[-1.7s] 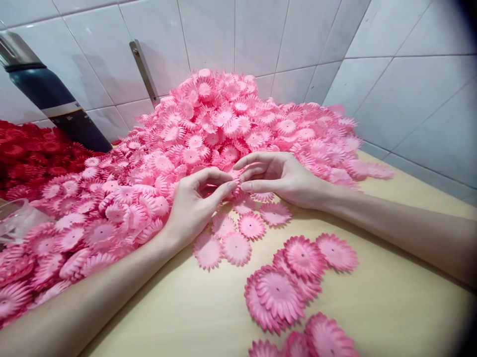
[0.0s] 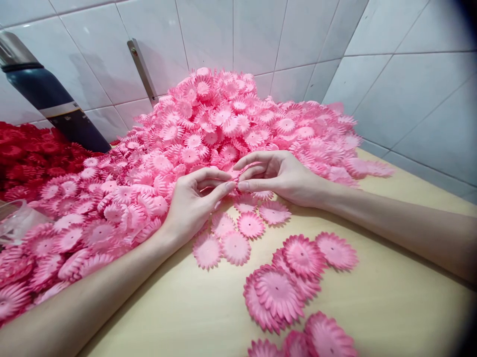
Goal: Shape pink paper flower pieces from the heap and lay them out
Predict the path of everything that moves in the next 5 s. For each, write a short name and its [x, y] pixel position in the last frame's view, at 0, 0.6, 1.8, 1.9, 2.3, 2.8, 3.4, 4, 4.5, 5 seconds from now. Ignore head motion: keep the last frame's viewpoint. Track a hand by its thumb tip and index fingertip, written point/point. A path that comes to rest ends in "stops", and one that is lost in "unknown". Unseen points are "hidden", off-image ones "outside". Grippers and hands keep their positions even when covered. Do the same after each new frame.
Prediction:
light pink paper flower stack: [235, 181] [234, 179] [235, 171] [244, 167] [233, 172] [233, 177] stops
left hand: [240, 191]/[234, 181] [236, 183]/[228, 177] [197, 169]/[186, 175] [191, 168]/[185, 172] [219, 175]/[217, 164] [238, 186]/[227, 172] stops
right hand: [243, 191]/[235, 172] [242, 190]/[244, 177] [243, 179]/[252, 170] [245, 175]/[253, 167] [243, 184]/[243, 169] [243, 189]/[238, 172] stops

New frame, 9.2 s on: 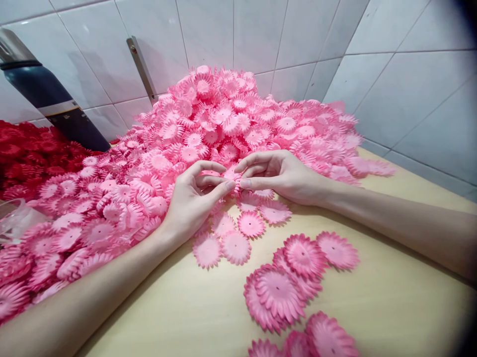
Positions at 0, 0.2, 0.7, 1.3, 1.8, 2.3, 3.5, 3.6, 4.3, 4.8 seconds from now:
left hand: [239, 183]/[226, 173] [238, 182]/[225, 171] [236, 183]/[223, 174] [198, 171]/[185, 170] [231, 181]/[223, 172] [241, 186]/[232, 178] [239, 184]/[232, 178] [241, 187]/[232, 177] [237, 185]/[232, 178] [233, 182]/[224, 180]
right hand: [244, 188]/[233, 174] [243, 188]/[233, 175] [243, 191]/[237, 173] [247, 183]/[244, 168] [245, 185]/[238, 168] [244, 190]/[235, 172] [243, 190]/[233, 173] stops

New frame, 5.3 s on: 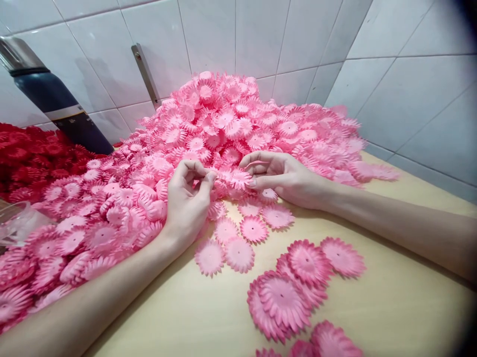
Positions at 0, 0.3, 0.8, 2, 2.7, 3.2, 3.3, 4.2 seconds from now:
light pink paper flower stack: [239, 178] [251, 183] [239, 180] [239, 181] [239, 185] [237, 177] [246, 179] [238, 181]
left hand: [216, 176]/[207, 177] [200, 173]/[195, 173] [244, 189]/[233, 180] [242, 190]/[236, 182] [238, 189]/[236, 182] [207, 177]/[205, 174] [201, 174]/[198, 169] [243, 192]/[236, 181]
right hand: [246, 186]/[242, 169] [253, 186]/[251, 175] [248, 194]/[243, 176] [245, 195]/[240, 179] [245, 195]/[240, 179] [248, 185]/[244, 168] [252, 181]/[247, 166] [245, 195]/[239, 174]

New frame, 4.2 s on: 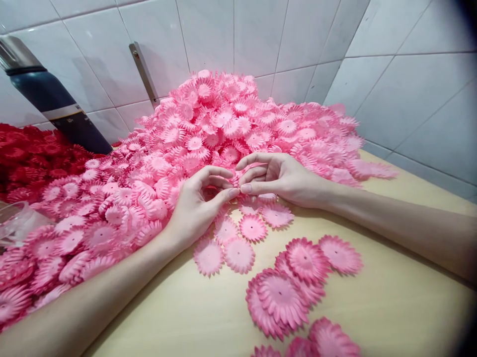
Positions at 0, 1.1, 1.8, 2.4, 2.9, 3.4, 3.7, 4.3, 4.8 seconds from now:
right hand: [244, 195]/[238, 174] [245, 189]/[238, 173] [245, 194]/[237, 174] [244, 195]/[237, 175] [244, 191]/[237, 175] [244, 195]/[237, 177] [244, 193]/[237, 177] [245, 199]/[235, 181] [244, 197]/[233, 182]

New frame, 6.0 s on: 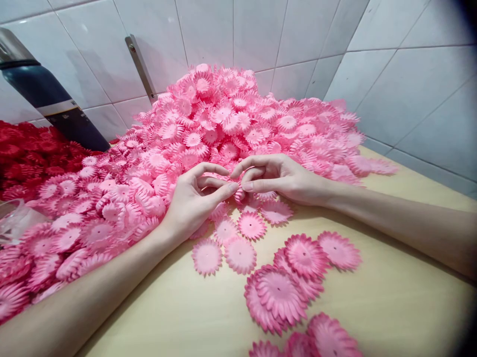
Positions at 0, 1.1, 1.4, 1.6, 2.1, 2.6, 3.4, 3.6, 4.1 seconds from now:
light pink paper flower stack: [238, 188] [240, 189] [239, 189] [238, 187] [236, 188] [236, 189] [238, 178] [249, 174] [230, 189]
left hand: [243, 188]/[232, 176] [240, 192]/[234, 180] [239, 190]/[232, 179] [240, 192]/[233, 179] [239, 193]/[233, 180] [238, 193]/[233, 182] [210, 174]/[194, 169] [209, 172]/[196, 169] [230, 180]/[216, 173]
right hand: [243, 190]/[233, 180] [243, 194]/[240, 176] [242, 193]/[239, 177] [241, 195]/[240, 179] [240, 198]/[240, 181] [241, 199]/[240, 181] [263, 179]/[262, 166] [254, 179]/[257, 168] [238, 202]/[237, 188]

